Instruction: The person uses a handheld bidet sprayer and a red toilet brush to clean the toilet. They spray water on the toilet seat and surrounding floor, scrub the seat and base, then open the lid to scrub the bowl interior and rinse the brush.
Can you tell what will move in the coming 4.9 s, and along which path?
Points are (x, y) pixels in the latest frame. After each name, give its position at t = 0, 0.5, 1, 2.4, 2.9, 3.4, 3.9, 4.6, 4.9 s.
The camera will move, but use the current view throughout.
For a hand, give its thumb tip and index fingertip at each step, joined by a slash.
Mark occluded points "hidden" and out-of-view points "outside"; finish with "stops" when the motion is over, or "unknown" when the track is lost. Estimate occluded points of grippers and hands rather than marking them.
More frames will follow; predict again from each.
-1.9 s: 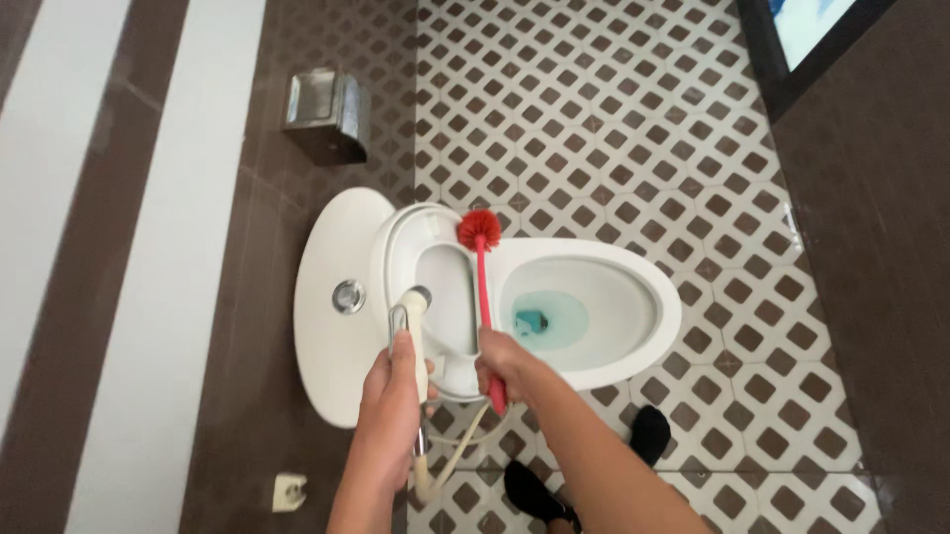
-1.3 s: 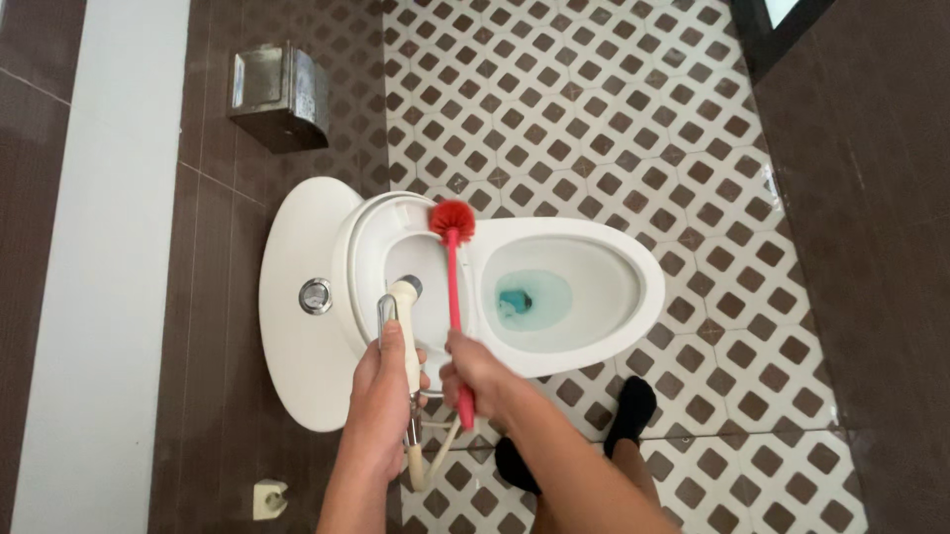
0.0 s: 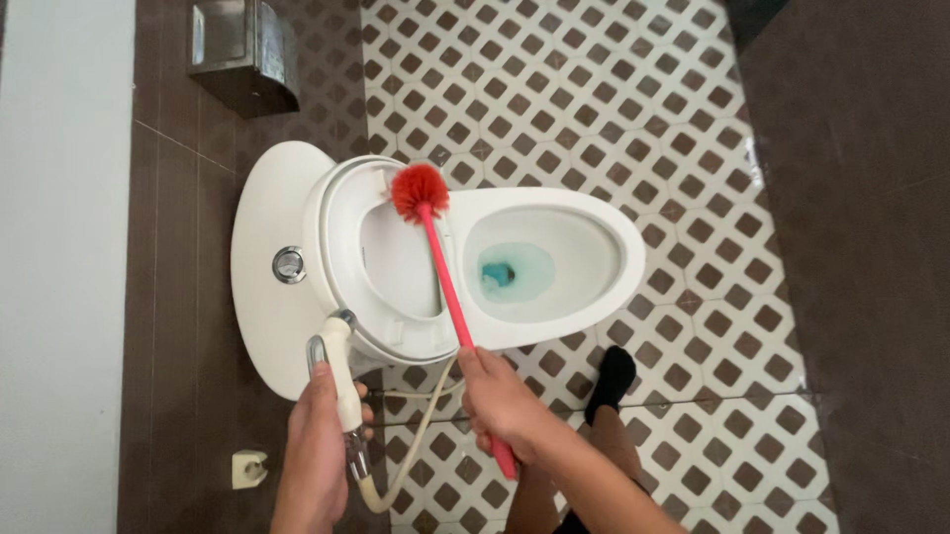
red toilet brush: (451, 300) (504, 382) (490, 366) (257, 382) (311, 225) (372, 259) (393, 380) (406, 345) (434, 362)
cream and chrome bidet sprayer: (341, 374) (389, 379) (392, 393) (376, 454) (370, 448) (360, 443) (379, 452) (408, 446) (403, 445)
left hand: (316, 367)/(361, 385) (368, 364)/(405, 381) (368, 375)/(408, 391) (350, 454)/(395, 445) (347, 452)/(379, 427) (332, 446)/(371, 422) (360, 456)/(404, 451) (395, 446)/(432, 455) (386, 440)/(426, 451)
right hand: (464, 353)/(453, 375) (549, 438)/(533, 452) (480, 363)/(465, 387) outside/(119, 257) outside/(276, 53) (263, 40)/(335, 113) (251, 281)/(309, 310) (299, 335)/(329, 348) (286, 366)/(283, 354)

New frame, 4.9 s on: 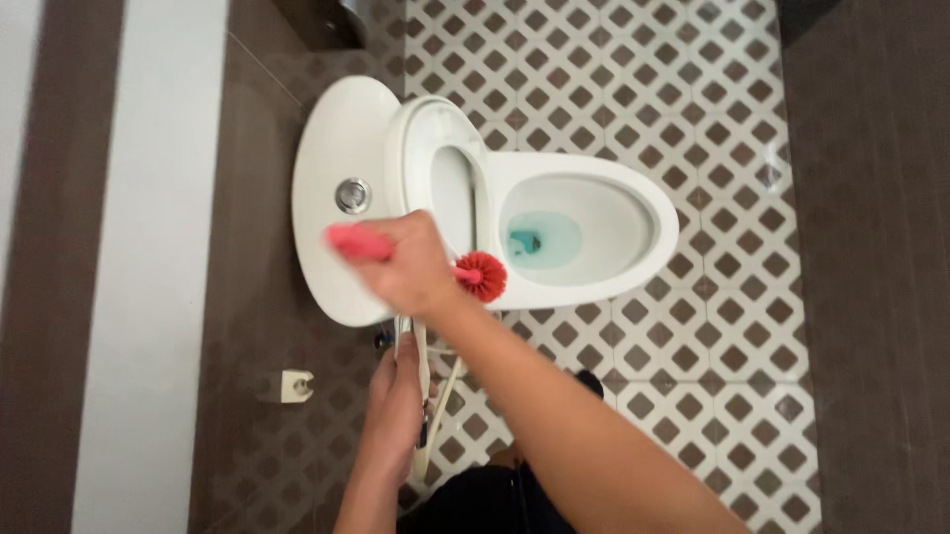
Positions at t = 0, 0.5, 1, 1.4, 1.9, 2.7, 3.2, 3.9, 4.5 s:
red toilet brush: (459, 273) (453, 258) (494, 285) (533, 313) (480, 307) (468, 285) (479, 285) (495, 303) (496, 308)
cream and chrome bidet sprayer: (417, 347) (388, 335) (385, 321) (433, 281) (434, 275) (430, 261) (462, 267) (465, 275) (468, 268)
left hand: (404, 338)/(435, 358) (377, 316)/(402, 332) (377, 300)/(392, 333) (428, 260)/(437, 289) (433, 253)/(433, 281) (424, 244)/(427, 263) (457, 253)/(463, 277) (463, 261)/(466, 288) (464, 256)/(474, 284)
right hand: (339, 248)/(337, 239) (360, 229)/(388, 254) (488, 282)/(498, 287) (518, 329)/(521, 334) (498, 335)/(492, 328) (477, 320)/(470, 335) (478, 316)/(473, 317) (507, 332)/(506, 347) (507, 338)/(508, 355)

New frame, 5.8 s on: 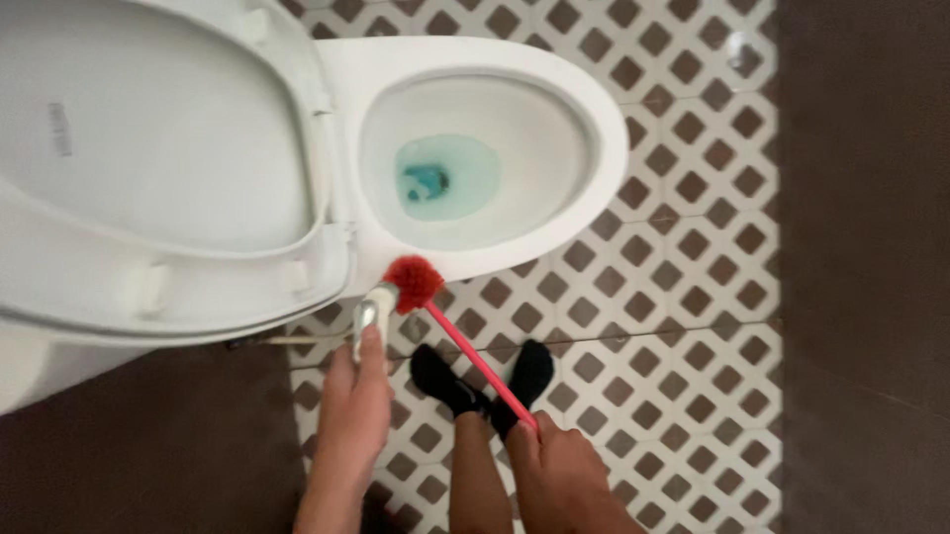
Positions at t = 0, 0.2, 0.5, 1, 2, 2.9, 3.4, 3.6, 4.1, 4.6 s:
red toilet brush: (482, 366) (508, 348) (461, 354) (528, 326) (601, 326) (612, 261) (586, 219) (491, 194) (468, 150) (427, 226)
cream and chrome bidet sprayer: (371, 332) (366, 342) (362, 335) (373, 339) (400, 302) (399, 303) (379, 299) (359, 280) (339, 265) (330, 274)
left hand: (368, 330)/(387, 358) (362, 340)/(382, 371) (356, 337)/(379, 370) (365, 331)/(381, 356) (385, 283)/(416, 320) (378, 285)/(419, 323) (356, 273)/(398, 316) (332, 256)/(382, 304) (306, 260)/(367, 298) (299, 259)/(358, 296)
right hand: (524, 422)/(528, 441) (529, 417)/(529, 441) (510, 415)/(524, 425) (531, 397)/(536, 415) (607, 410)/(611, 412) (608, 341)/(606, 361) (561, 288)/(549, 296) (507, 259)/(510, 274) (502, 217)/(509, 236) (442, 300)/(452, 312)

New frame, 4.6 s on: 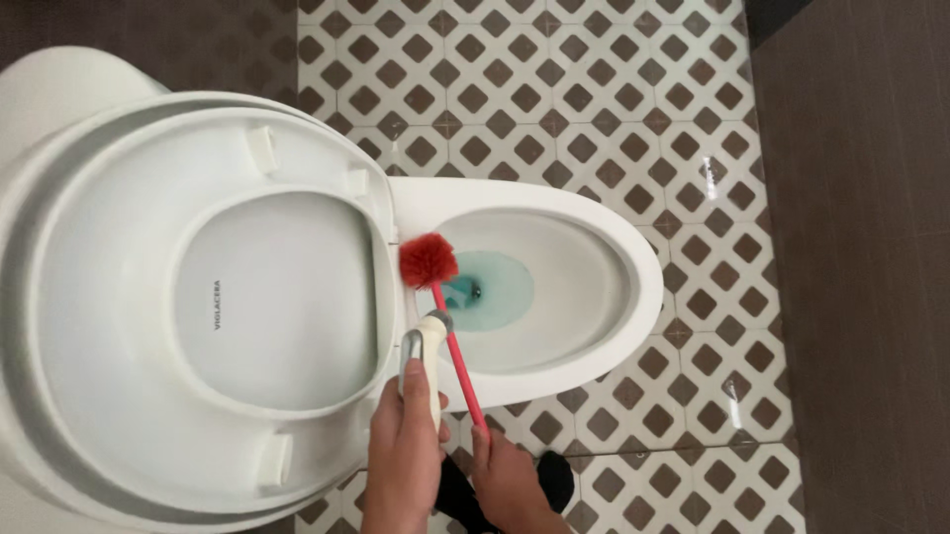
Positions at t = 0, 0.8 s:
red toilet brush: (459, 363) (451, 328)
left hand: (412, 358)/(442, 397) (413, 381)/(447, 411)
right hand: (477, 428)/(480, 446) (460, 370)/(462, 399)

